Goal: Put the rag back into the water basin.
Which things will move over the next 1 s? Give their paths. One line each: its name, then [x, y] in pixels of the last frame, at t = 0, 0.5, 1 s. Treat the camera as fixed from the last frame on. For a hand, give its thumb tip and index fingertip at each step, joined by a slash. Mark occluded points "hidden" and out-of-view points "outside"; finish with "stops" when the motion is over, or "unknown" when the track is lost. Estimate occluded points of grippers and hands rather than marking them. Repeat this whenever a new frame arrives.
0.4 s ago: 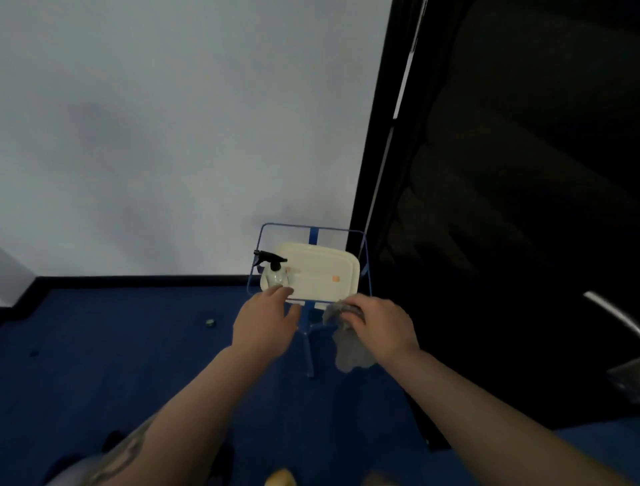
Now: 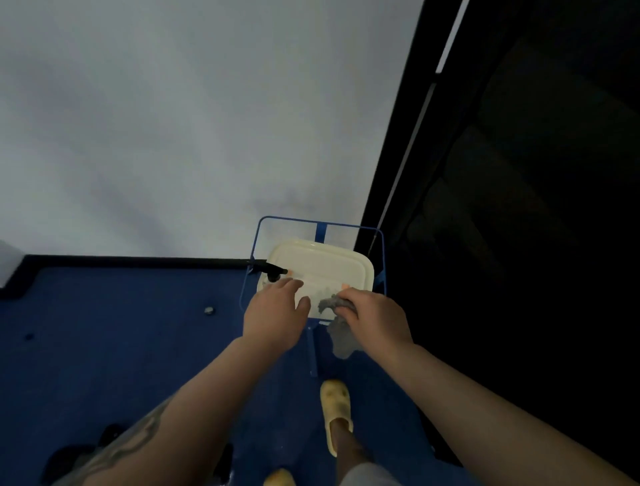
gray rag: [341, 327] [334, 260] [329, 275]
left hand: [306, 293]/[302, 278] [321, 270]/[317, 261] [314, 273]/[309, 264]
right hand: [336, 304]/[335, 298] [334, 258]/[332, 254] [330, 277]/[331, 277]

